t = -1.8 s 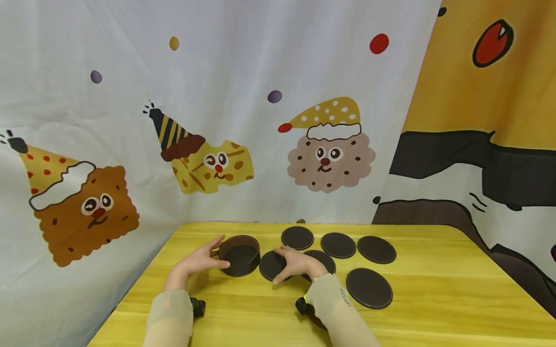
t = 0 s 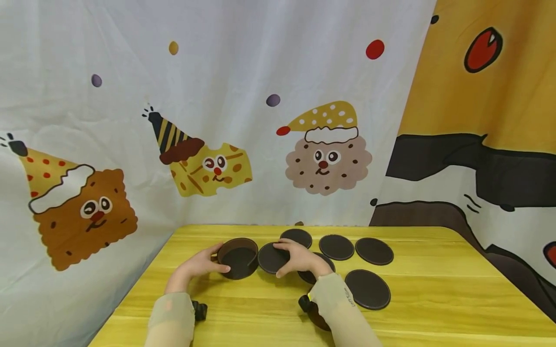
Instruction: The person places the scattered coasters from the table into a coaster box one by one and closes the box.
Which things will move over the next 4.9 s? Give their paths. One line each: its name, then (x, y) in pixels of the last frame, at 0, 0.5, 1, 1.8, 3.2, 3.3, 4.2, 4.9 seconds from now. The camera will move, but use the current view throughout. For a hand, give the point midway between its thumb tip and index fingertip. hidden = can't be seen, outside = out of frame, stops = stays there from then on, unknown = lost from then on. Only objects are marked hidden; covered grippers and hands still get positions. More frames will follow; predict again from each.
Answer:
dark round coaster: (275, 258) (275, 247) (282, 242) (268, 228) (238, 245) (237, 247) (234, 253) (238, 262)
right hand: (275, 261) (276, 249) (283, 243) (268, 230) (239, 247) (237, 249) (235, 255) (257, 239)

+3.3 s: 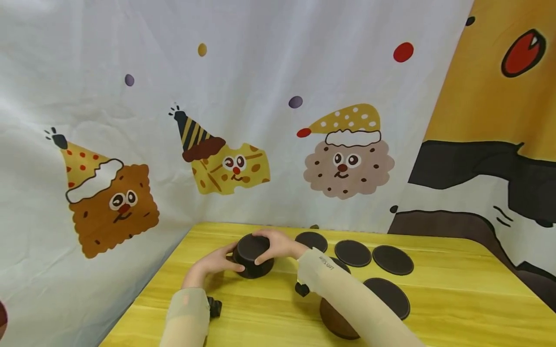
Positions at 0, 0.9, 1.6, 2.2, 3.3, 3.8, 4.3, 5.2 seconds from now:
dark round coaster: (254, 247) (250, 252) (254, 261) stops
dark round coaster: (311, 242) (311, 242) (311, 242) (311, 242) (310, 245) (311, 237) (308, 233) (301, 234)
right hand: (253, 249) (251, 255) (273, 239) (307, 237) (310, 245) (311, 239) (309, 235) (302, 237)

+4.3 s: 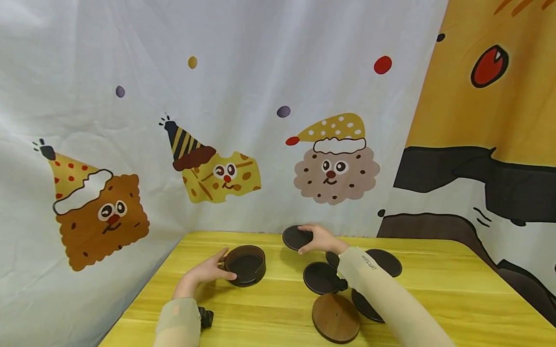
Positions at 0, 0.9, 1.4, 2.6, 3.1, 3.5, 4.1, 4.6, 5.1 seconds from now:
dark round coaster: (299, 238) (292, 239) (273, 242) (243, 258) (243, 260) (243, 262) (246, 267) stops
right hand: (300, 240) (293, 242) (274, 245) (244, 262) (243, 263) (245, 261) (275, 251) (311, 264) (330, 277)

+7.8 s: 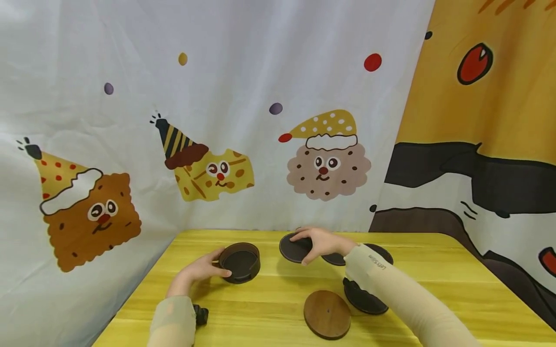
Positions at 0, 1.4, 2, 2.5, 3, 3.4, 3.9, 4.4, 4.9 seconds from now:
dark round coaster: (297, 247) (252, 247) (242, 249) (236, 254) (236, 257) (237, 258) (240, 264) stops
right hand: (297, 253) (250, 253) (241, 254) (236, 260) (235, 262) (238, 257) (266, 241) (308, 234) (335, 239)

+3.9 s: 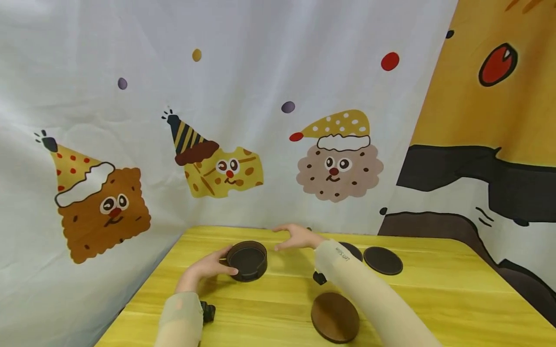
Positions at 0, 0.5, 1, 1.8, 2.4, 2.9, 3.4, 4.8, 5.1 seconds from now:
dark round coaster: (347, 253) (347, 253) (347, 253) (345, 255) (345, 254) (344, 245) (336, 230) (286, 239) (273, 240)
right hand: (274, 240) (317, 235) (344, 241) (342, 256) (342, 255) (342, 245) (333, 232) (283, 242) (271, 243)

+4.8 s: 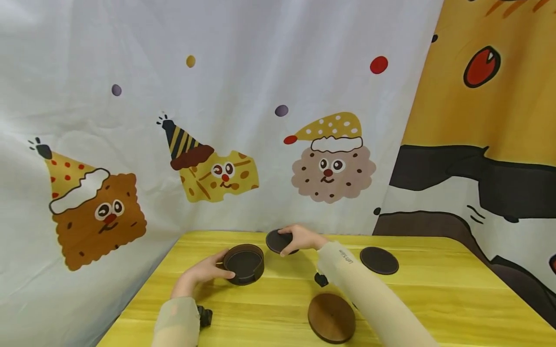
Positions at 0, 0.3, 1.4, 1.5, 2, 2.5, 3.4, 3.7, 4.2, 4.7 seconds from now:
dark round coaster: (281, 241) (269, 242) (241, 257) (239, 257) (240, 257) (244, 263) stops
right hand: (279, 244) (267, 245) (239, 261) (238, 261) (239, 262) (251, 248) (357, 242) (375, 245) (381, 255) (377, 258)

